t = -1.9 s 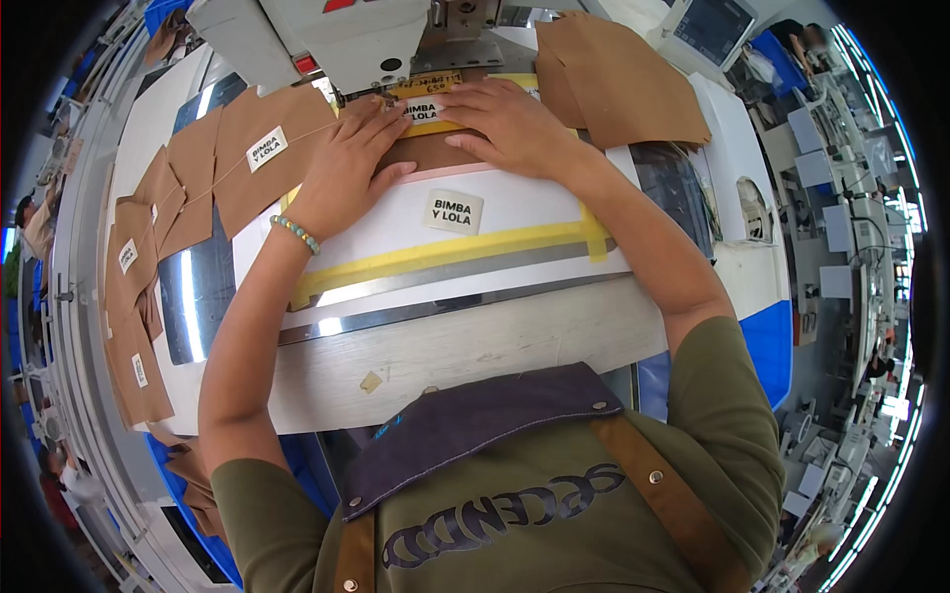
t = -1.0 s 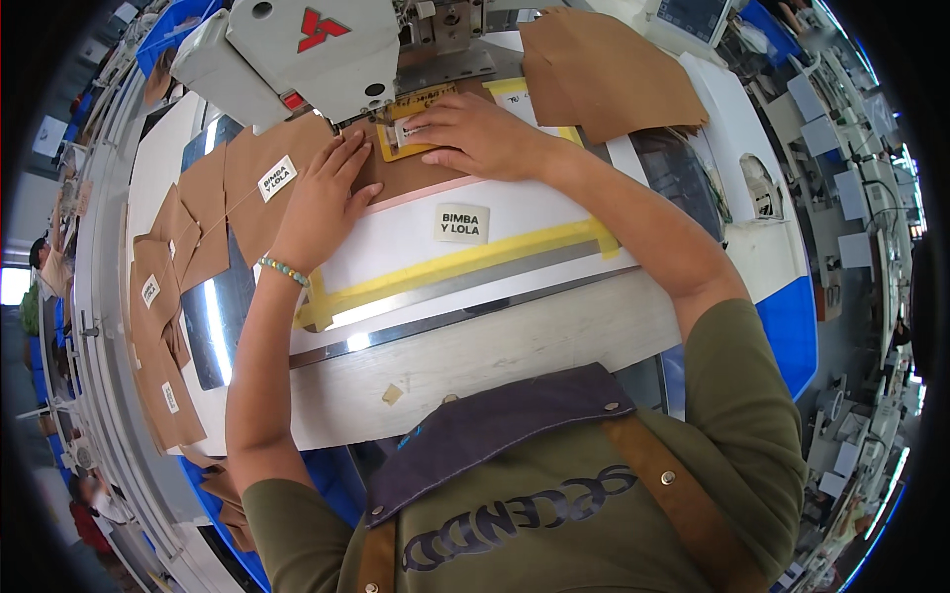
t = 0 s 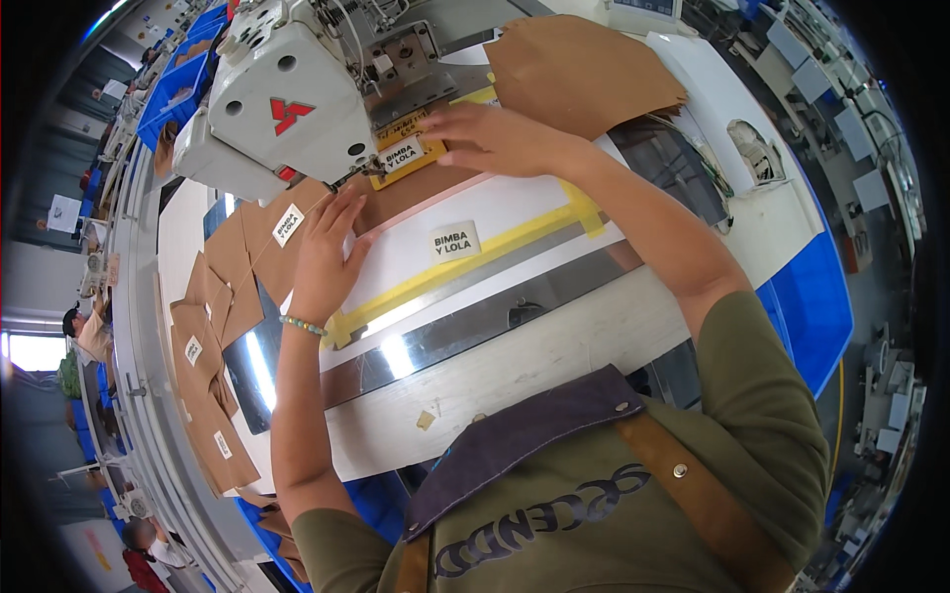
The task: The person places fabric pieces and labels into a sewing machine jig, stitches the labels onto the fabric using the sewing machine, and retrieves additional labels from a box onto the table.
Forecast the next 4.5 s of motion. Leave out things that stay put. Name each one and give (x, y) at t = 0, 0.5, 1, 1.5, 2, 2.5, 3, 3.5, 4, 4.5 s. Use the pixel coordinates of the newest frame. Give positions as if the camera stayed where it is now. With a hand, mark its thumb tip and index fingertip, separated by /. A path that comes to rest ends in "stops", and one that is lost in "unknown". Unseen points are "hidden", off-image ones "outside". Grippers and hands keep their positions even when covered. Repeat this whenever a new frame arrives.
brown fabric piece with label: (416, 175) (418, 170) (401, 195) (400, 199) (399, 201) (394, 184) (388, 183) (400, 199) (376, 208) (292, 238)
left hand: (369, 236)/(359, 199) (382, 219)/(375, 183) (383, 219)/(385, 188) (382, 218)/(386, 188) (383, 221)/(386, 189) (373, 200)/(375, 174) (346, 211)/(326, 184) (367, 238)/(356, 197) (332, 268)/(330, 259) (252, 289)/(254, 262)
right hand: (448, 158)/(431, 139) (486, 88)/(483, 82) (484, 93)/(477, 86) (481, 100)/(476, 98) (479, 106)/(476, 103) (478, 112)/(475, 111) (472, 123)/(467, 119) (455, 194)/(448, 172) (508, 172)/(507, 171) (581, 112)/(560, 102)

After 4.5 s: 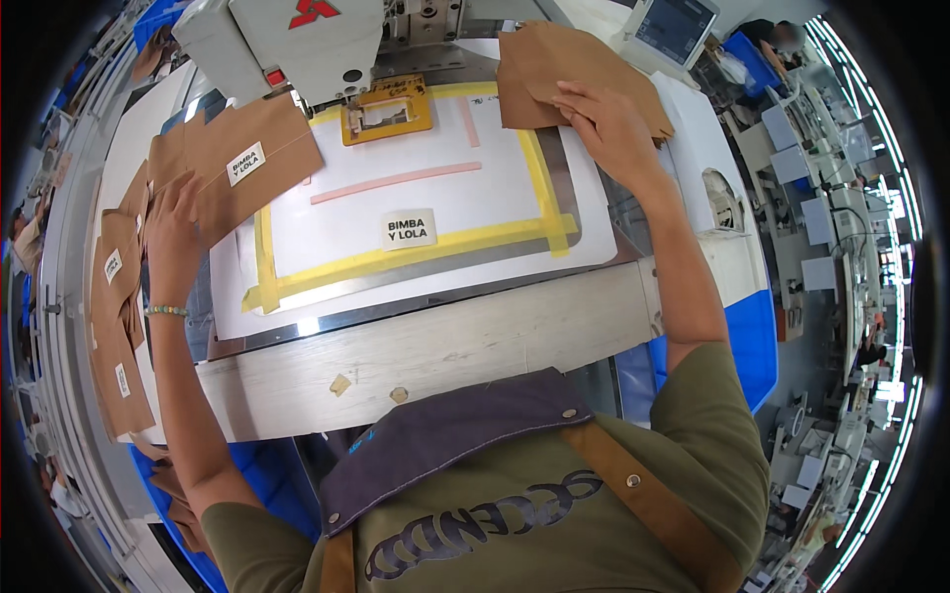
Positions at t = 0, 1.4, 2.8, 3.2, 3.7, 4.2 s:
brown fabric piece: (561, 77) (387, 147) stops
left hand: (189, 209)/(199, 180) (230, 198)/(216, 163) (312, 225)/(319, 179) (315, 211)/(311, 154) (321, 214)/(313, 158) (331, 213)/(325, 158)
right hand: (571, 117)/(554, 103) (454, 193)/(454, 140) (483, 191)/(464, 143) (481, 190)/(463, 144) unknown

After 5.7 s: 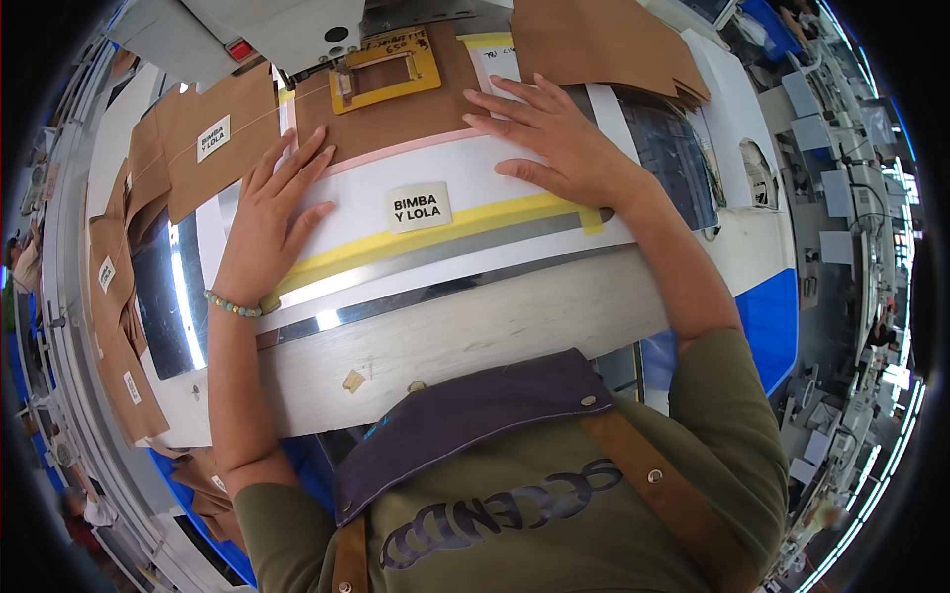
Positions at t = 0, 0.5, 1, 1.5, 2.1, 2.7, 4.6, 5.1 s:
brown fabric piece: (389, 116) (388, 114) (389, 114) (390, 116) (377, 125) (393, 115) (378, 116) (373, 98)
white BIMBA Y LOLA label: (417, 206) (417, 206) (417, 206) (417, 206) (376, 83) (380, 82) (374, 79) (373, 62)
left hand: (326, 205)/(328, 146) (315, 204)/(315, 148) (317, 204)/(319, 150) (314, 201)/(317, 148) (340, 191)/(339, 144) (373, 150)/(366, 93) unknown
right hand: (495, 170)/(471, 118) (502, 162)/(476, 111) (499, 167)/(477, 114) (481, 205)/(460, 166) (419, 91)/(417, 89) (422, 111)/(412, 82) (398, 113)/(381, 93) (397, 93)/(382, 70)

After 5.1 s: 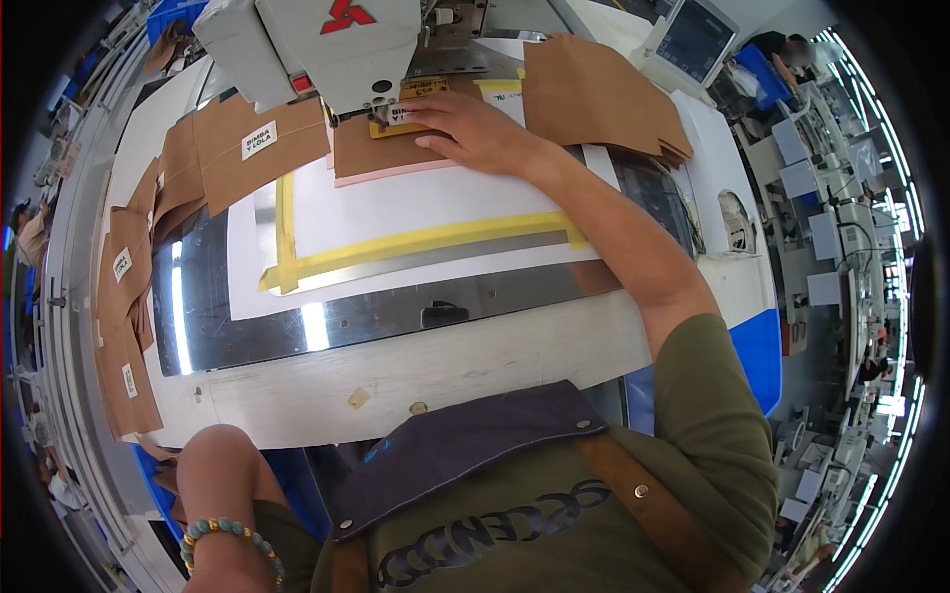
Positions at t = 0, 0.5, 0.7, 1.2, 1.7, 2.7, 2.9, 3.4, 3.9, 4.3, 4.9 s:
brown fabric piece with label: (263, 141) (263, 141) (263, 141) (263, 141) (263, 141) (263, 141) (263, 141) (263, 141) (263, 141) (199, 166) (188, 177)
brown fabric piece: (401, 145) (408, 148) (408, 148) (391, 162) (389, 164) (374, 151) (378, 144) (408, 145) (247, 171) (244, 174) (263, 174)
white BIMBA Y LOLA label: (405, 113) (403, 118) (403, 118) (372, 136) (375, 138) (363, 124) (363, 124) (404, 129) (244, 185) (237, 183) (253, 180)
right hand: (418, 143)/(406, 120) (488, 137)/(472, 103) (538, 109)/(530, 83) (528, 118)/(521, 95) (527, 121)/(517, 103) (498, 148)/(488, 137) (453, 174)/(444, 156) (471, 169)/(463, 165) (607, 177)/(613, 167) (746, 236)/(750, 239) (711, 224)/(723, 231)

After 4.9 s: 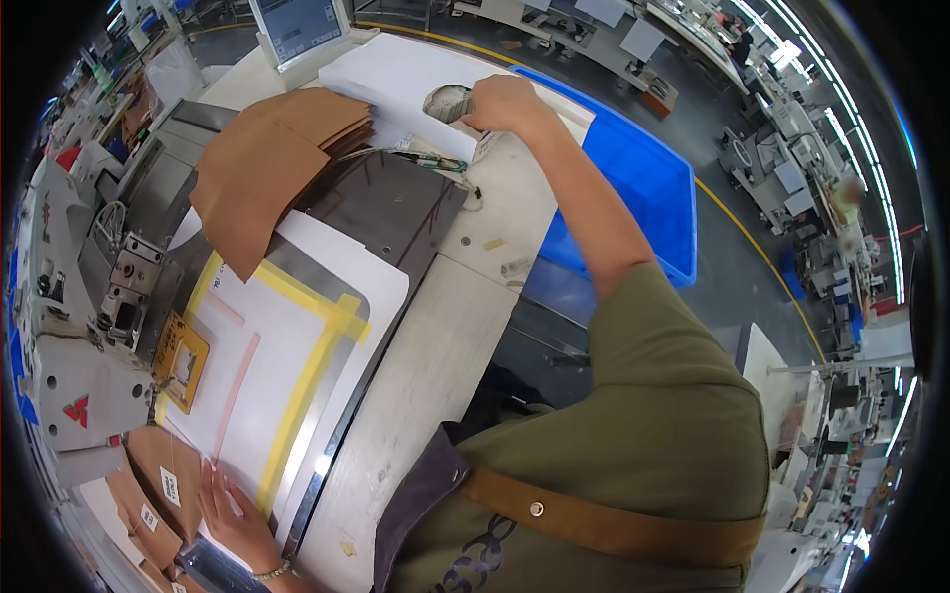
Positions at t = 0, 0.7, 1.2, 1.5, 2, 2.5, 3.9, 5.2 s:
stack of white labels: hidden (474, 105) (478, 101) (477, 103) (435, 94) (239, 389) (262, 415) (268, 409)
brown fabric piece: (264, 163) (264, 163) (264, 163) (264, 163) (264, 163) (264, 163) (264, 163) (219, 277)
left hand: (222, 485)/(213, 467) (225, 483)/(215, 466) (229, 482)/(217, 465) (229, 482)/(217, 465) (233, 484)/(220, 462) (245, 400)/(276, 372) (284, 427)/(209, 398) (242, 370)/(228, 348)
right hand: (465, 122)/(483, 114) (486, 108)/(488, 96) (486, 111)/(506, 92) (490, 106)/(502, 91) (444, 105)/(469, 91) (280, 397)/(269, 374) (252, 400)/(251, 394) (260, 324)/(246, 329)

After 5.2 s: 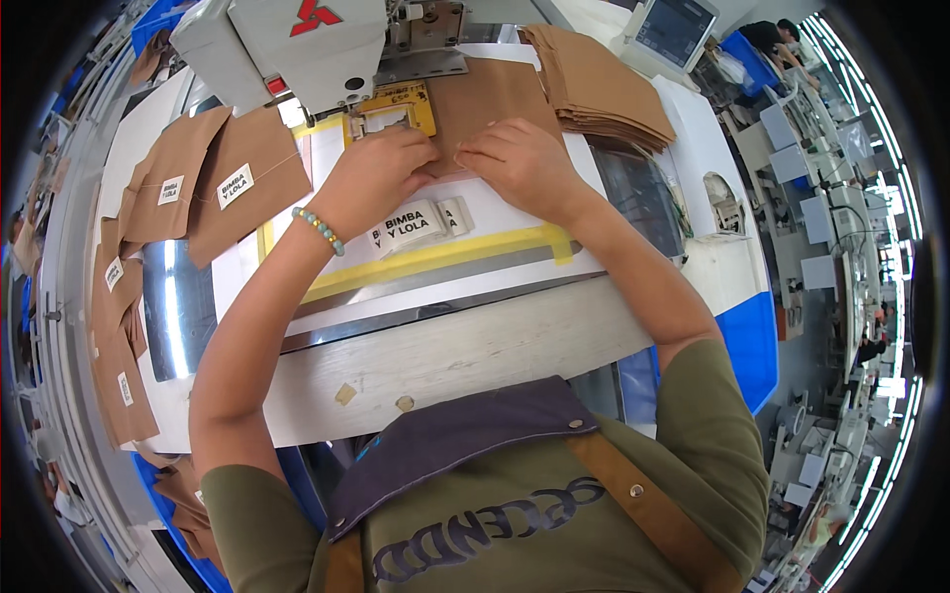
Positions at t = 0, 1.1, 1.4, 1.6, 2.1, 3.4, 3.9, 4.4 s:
brown fabric piece: (482, 107) (388, 151) (393, 153) (395, 158) (392, 155) (371, 161) stops
white BIMBA Y LOLA label: hidden hidden hidden hidden hidden (408, 223) (382, 169) (380, 130)
left hand: (422, 180)/(431, 154) (331, 236)/(327, 184) (324, 238)/(321, 188) (324, 235)/(322, 181) (322, 238)/(321, 191) (382, 258)/(380, 196) (357, 237)/(351, 180) (376, 228)/(376, 188)
right hand: (479, 169)/(465, 160) (477, 215)/(458, 164) (489, 191)/(481, 143) (490, 195)/(478, 145) (481, 205)/(469, 159) (433, 239)/(415, 208) (406, 170)/(398, 161) (397, 132)/(397, 124)

